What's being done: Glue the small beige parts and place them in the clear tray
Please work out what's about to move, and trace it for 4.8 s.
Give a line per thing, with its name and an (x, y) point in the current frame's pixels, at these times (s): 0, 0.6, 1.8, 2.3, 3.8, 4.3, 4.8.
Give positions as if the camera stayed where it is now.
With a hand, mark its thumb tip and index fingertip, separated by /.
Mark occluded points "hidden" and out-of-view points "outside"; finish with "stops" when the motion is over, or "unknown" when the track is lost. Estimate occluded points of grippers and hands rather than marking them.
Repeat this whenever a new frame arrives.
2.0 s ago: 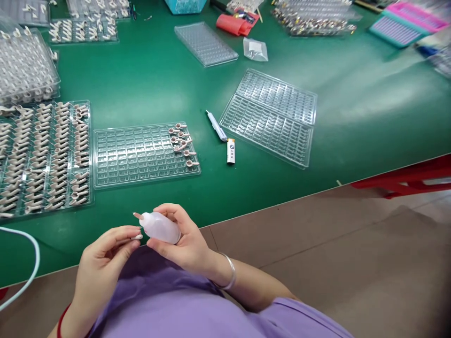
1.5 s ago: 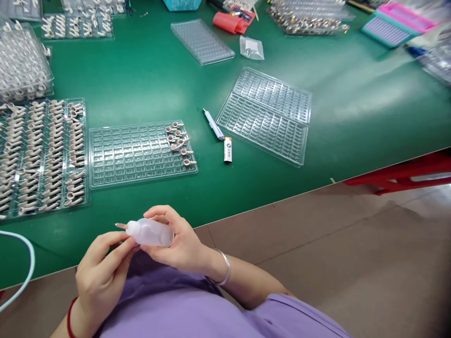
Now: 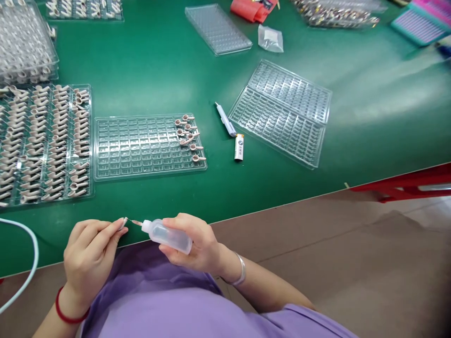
translucent glue bottle: (168, 236) (167, 237) (151, 270) (153, 266) (163, 261) (201, 222) (217, 173)
small beige part: (123, 223) (124, 223) (138, 253) (141, 248) (147, 252) (144, 249) (149, 243)
left hand: (119, 228)/(126, 222) (120, 228)/(127, 222) (141, 256)/(146, 250) (144, 254)/(148, 247) (150, 255)/(153, 251) (147, 254)/(148, 247) (152, 247)/(151, 244)
right hand: (163, 248)/(161, 225) (162, 248)/(160, 226) (156, 257)/(149, 254) (157, 255)/(150, 251) (160, 255)/(157, 244) (180, 232)/(192, 211) (202, 179)/(214, 165)

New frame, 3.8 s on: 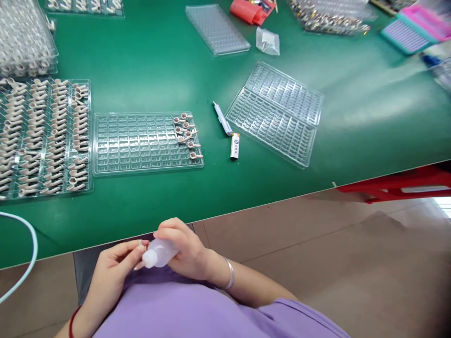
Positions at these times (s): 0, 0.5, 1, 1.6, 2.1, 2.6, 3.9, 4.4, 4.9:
translucent glue bottle: (160, 253) (197, 216) (213, 169) (224, 216) (246, 184) (249, 183) (169, 220) (157, 221) (163, 223)
small beige part: (144, 244) (141, 240) (145, 233) (146, 233) (180, 158) (191, 144) (186, 153) stops
small beige part: hidden hidden hidden hidden hidden hidden (126, 220) (142, 240) (146, 241)
left hand: (147, 248)/(150, 244) (144, 246)/(146, 239) (149, 239)/(149, 236) (149, 240)/(150, 235) (177, 160)/(180, 160) (186, 145)/(188, 151) (128, 224)/(124, 218) (139, 244)/(140, 242) (134, 250)/(155, 235)
right hand: (157, 248)/(154, 236) (176, 225)/(188, 205) (198, 175)/(210, 162) (200, 226)/(204, 203) (223, 183)/(231, 174) (227, 183)/(233, 174) (163, 237)/(170, 209) (144, 245)/(147, 210) (149, 247)/(153, 212)

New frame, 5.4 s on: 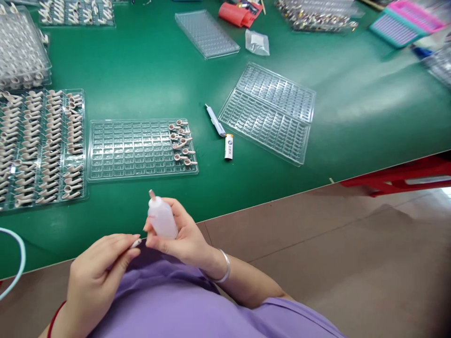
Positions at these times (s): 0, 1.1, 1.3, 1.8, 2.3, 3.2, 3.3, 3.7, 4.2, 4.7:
translucent glue bottle: (162, 219) (159, 237) (159, 238) (158, 237) (165, 234) (147, 263) (147, 263) (147, 263) (145, 262) (148, 265)
small beige part: (136, 243) (117, 225) (118, 225) (118, 224) (117, 225) (134, 248) (135, 248) (135, 246) (133, 247) (134, 251)
left hand: (132, 251)/(140, 239) (114, 230)/(117, 221) (114, 230)/(117, 221) (114, 230)/(117, 221) (112, 233)/(118, 223) (142, 256)/(142, 251) (143, 255)/(142, 251) (146, 254)/(143, 249) (142, 255)/(140, 246) (138, 255)/(140, 249)
right hand: (150, 245)/(155, 210) (155, 248)/(151, 222) (155, 247)/(150, 222) (154, 247)/(150, 223) (159, 246)/(157, 219) (152, 249)/(144, 248) stops

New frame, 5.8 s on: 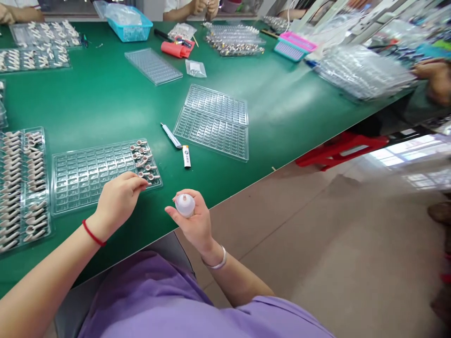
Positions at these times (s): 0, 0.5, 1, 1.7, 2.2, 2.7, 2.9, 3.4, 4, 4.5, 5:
translucent glue bottle: (185, 205) (189, 208) (185, 210) (124, 259) (128, 264) (131, 259) (132, 260) (129, 249) (129, 268) stops
small beige part: hidden hidden (37, 239) (105, 274) (109, 281) (113, 279) (112, 279) (102, 267) (91, 263) stops
left hand: (143, 185)/(148, 187) (129, 193)/(134, 191) (28, 241)/(30, 246) (101, 280)/(108, 278) (108, 287)/(114, 283) (106, 290)/(115, 274) (105, 288)/(115, 275) (97, 280)/(102, 267) (88, 269)/(92, 261) stops
right hand: (167, 207)/(178, 198) (169, 211)/(180, 201) (164, 214)/(177, 203) (110, 281)/(113, 249) (115, 287)/(113, 259) (115, 287)/(117, 256) (114, 287)/(118, 256) (122, 276)/(122, 240) (127, 281)/(117, 257) stops

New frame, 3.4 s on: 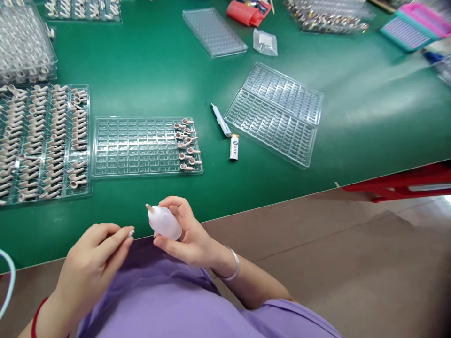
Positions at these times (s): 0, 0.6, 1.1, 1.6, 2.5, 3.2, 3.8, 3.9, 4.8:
translucent glue bottle: (164, 223) (162, 241) (161, 240) (161, 241) (149, 264) (148, 264) (167, 246) stops
small beige part: (131, 232) (119, 226) (120, 225) (119, 225) (136, 247) (137, 244) (148, 267) (149, 271) (156, 280)
left hand: (126, 243)/(132, 232) (116, 230)/(120, 224) (115, 231)/(121, 225) (116, 230)/(122, 224) (139, 249)/(144, 249) (144, 246)/(146, 249) (149, 262)/(156, 269) (149, 264)/(157, 271) (159, 281)/(163, 304)
right hand: (153, 246)/(159, 212) (156, 252)/(152, 228) (155, 252)/(152, 228) (156, 252)/(152, 228) (154, 250)/(144, 249) (154, 250)/(145, 248) (155, 251)/(159, 236) (154, 255)/(160, 236) (161, 294)/(155, 249)

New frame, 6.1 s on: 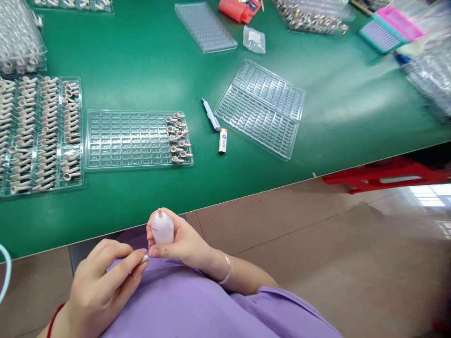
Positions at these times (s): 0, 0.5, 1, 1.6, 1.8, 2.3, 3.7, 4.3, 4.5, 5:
translucent glue bottle: (163, 228) (161, 230) (213, 169) (212, 160) (212, 161) (213, 162) (214, 181) (180, 196) (155, 210) (159, 210)
small beige part: (145, 258) (149, 259) (157, 201) (169, 139) (170, 140) (177, 144) (167, 152) stops
small beige part: (71, 176) (71, 176) (71, 176) (71, 176) (71, 176) (71, 176) (66, 172) (88, 191) (132, 219) (140, 218)
left hand: (136, 260)/(147, 254) (129, 261)/(145, 255) (148, 202)/(154, 198) (155, 142)/(159, 144) (158, 143)/(159, 145) (163, 147)/(166, 148) (64, 179)/(66, 180) (85, 191)/(86, 194) (125, 217)/(126, 220) (128, 227)/(143, 217)
right hand: (150, 270)/(152, 231) (150, 267)/(151, 233) (188, 179)/(193, 171) (197, 162)/(200, 155) (196, 165)/(198, 158) (197, 165)/(199, 158) (193, 183)/(198, 174) (160, 204)/(170, 187) (137, 224)/(144, 201) (139, 227)/(147, 208)

